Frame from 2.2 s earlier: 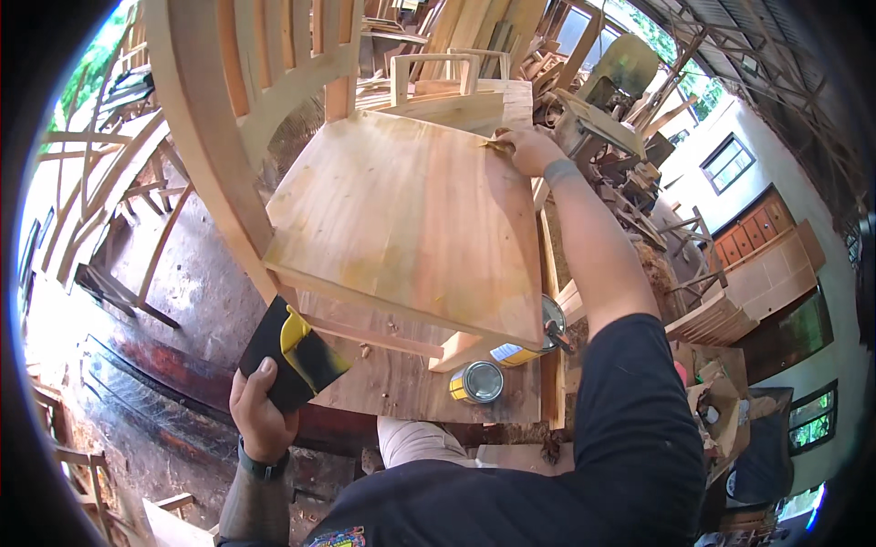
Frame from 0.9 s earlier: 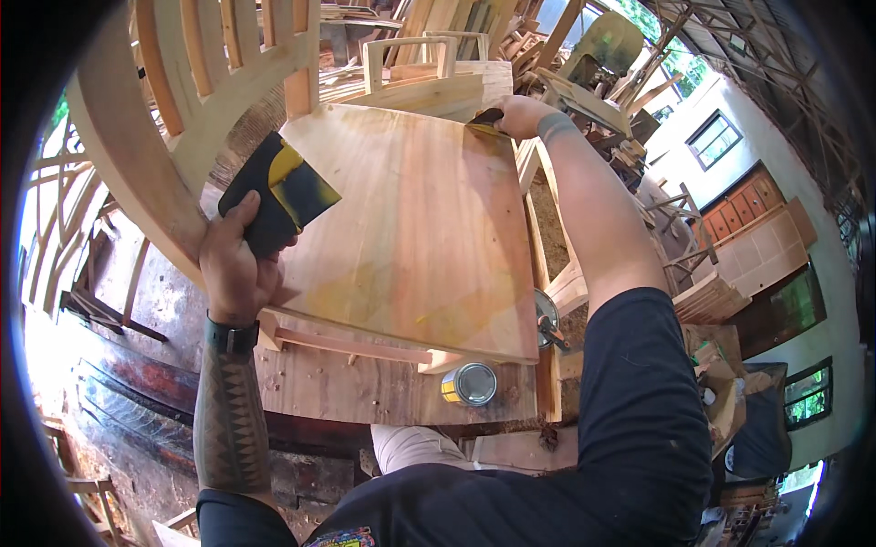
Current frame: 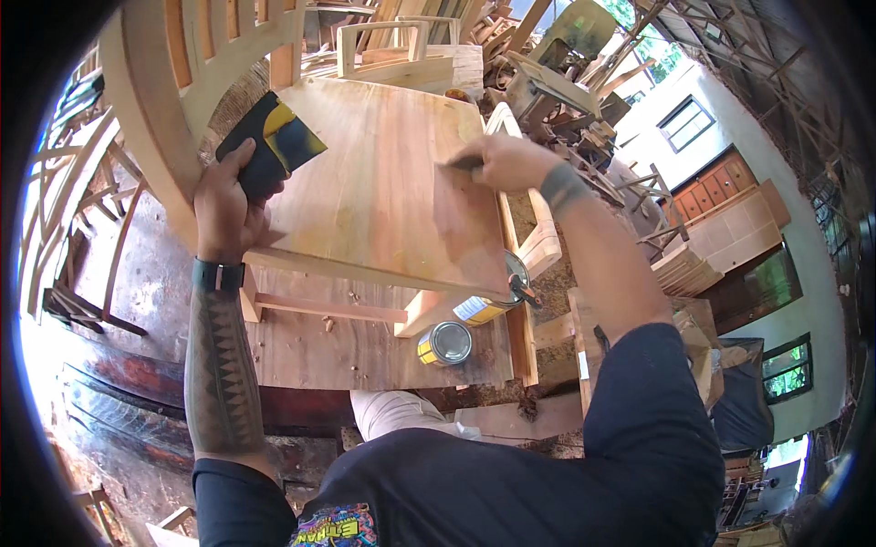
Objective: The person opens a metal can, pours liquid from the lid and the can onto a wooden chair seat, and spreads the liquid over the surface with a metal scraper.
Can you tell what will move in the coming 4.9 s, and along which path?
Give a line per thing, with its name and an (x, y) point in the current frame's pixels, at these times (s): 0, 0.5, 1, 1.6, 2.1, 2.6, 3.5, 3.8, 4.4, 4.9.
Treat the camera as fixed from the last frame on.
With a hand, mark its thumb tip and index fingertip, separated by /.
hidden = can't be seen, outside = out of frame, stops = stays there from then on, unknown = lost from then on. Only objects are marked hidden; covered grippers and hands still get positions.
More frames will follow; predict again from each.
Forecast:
dark metal scraper: (463, 164) (477, 286) (445, 207) (494, 121) (494, 169) (477, 157) (515, 307) (540, 276) (516, 183) (420, 85)
left hand: (244, 137)/(263, 141) (248, 133)/(262, 132) (250, 132)/(263, 129) (241, 138)/(256, 137) (236, 141)/(251, 141) (251, 129)/(266, 126) (251, 131)/(261, 125) (251, 133)/(256, 117) (249, 136)/(253, 120) (246, 148)/(251, 125)
right hand: (477, 170)/(452, 160) (504, 297)/(474, 276) (475, 199)/(441, 192) (508, 126)/(490, 117) (503, 172)/(485, 154) (493, 167)/(471, 152) (541, 303)/(489, 294) (557, 274)/(519, 266) (532, 188)/(507, 172) (438, 79)/(419, 74)

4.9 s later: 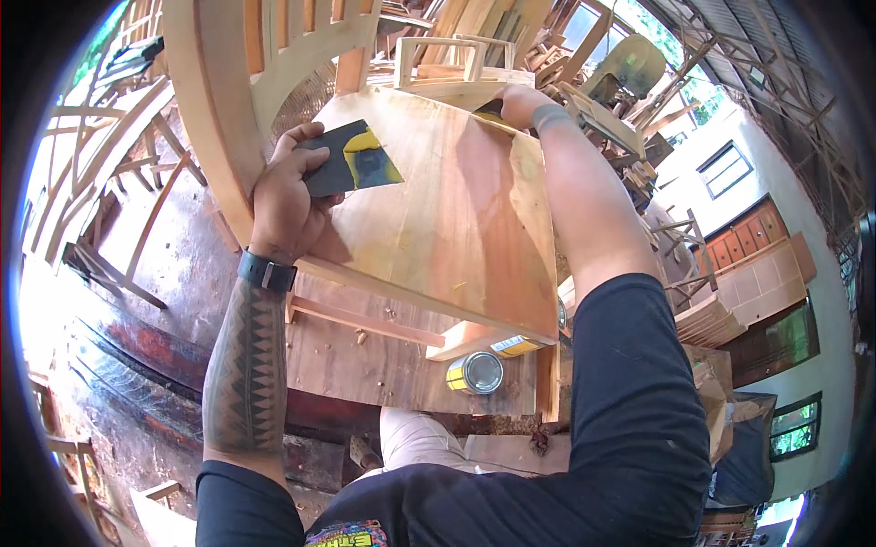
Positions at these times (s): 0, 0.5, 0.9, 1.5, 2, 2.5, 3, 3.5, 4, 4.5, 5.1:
dark metal scraper: (490, 109) (503, 116) (542, 124) (484, 134) (479, 296) (541, 219) (529, 278) (502, 229) (508, 263) (528, 168) (483, 94)
left hand: (314, 147)/(321, 124) (330, 140)/(340, 118) (332, 144)/(341, 120) (316, 146)/(327, 125) (325, 137)/(332, 120) (321, 136)/(330, 119) (319, 137)/(329, 120) (324, 136)/(335, 118) (327, 136)/(339, 120) (312, 151)/(320, 130) (327, 148)/(337, 125)
right hand: (509, 107)/(490, 98) (518, 115)/(498, 105) (554, 122)/(549, 113) (495, 137)/(490, 134) (505, 311)/(478, 287) (563, 227)/(537, 210) (546, 290)/(516, 274) (519, 238)/(497, 222) (527, 269)/(502, 257) (537, 175)/(523, 161) (484, 101)/(491, 90)

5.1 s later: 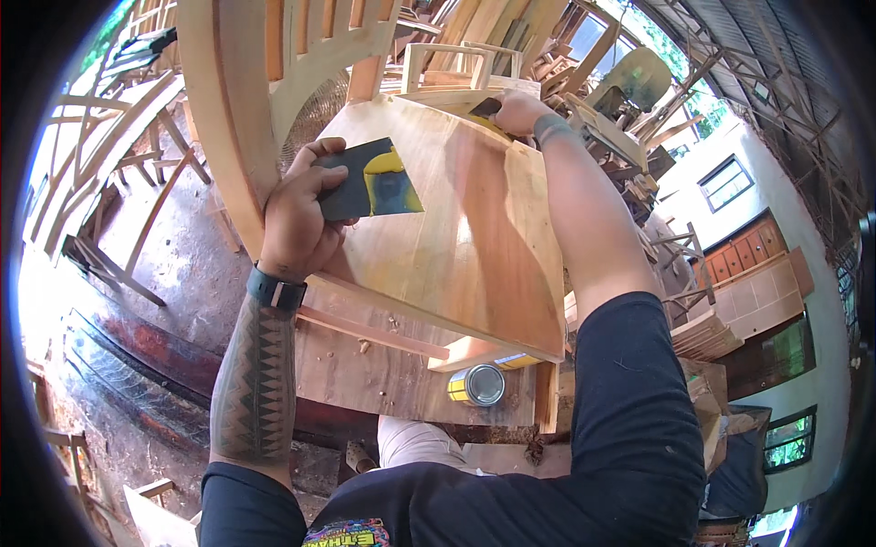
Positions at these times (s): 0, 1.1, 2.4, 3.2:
dark metal scraper: (486, 111) (432, 275) (461, 137) (508, 222)
right hand: (488, 118)/(495, 106) (464, 286)/(431, 266) (478, 153)/(472, 138) (520, 231)/(505, 209)

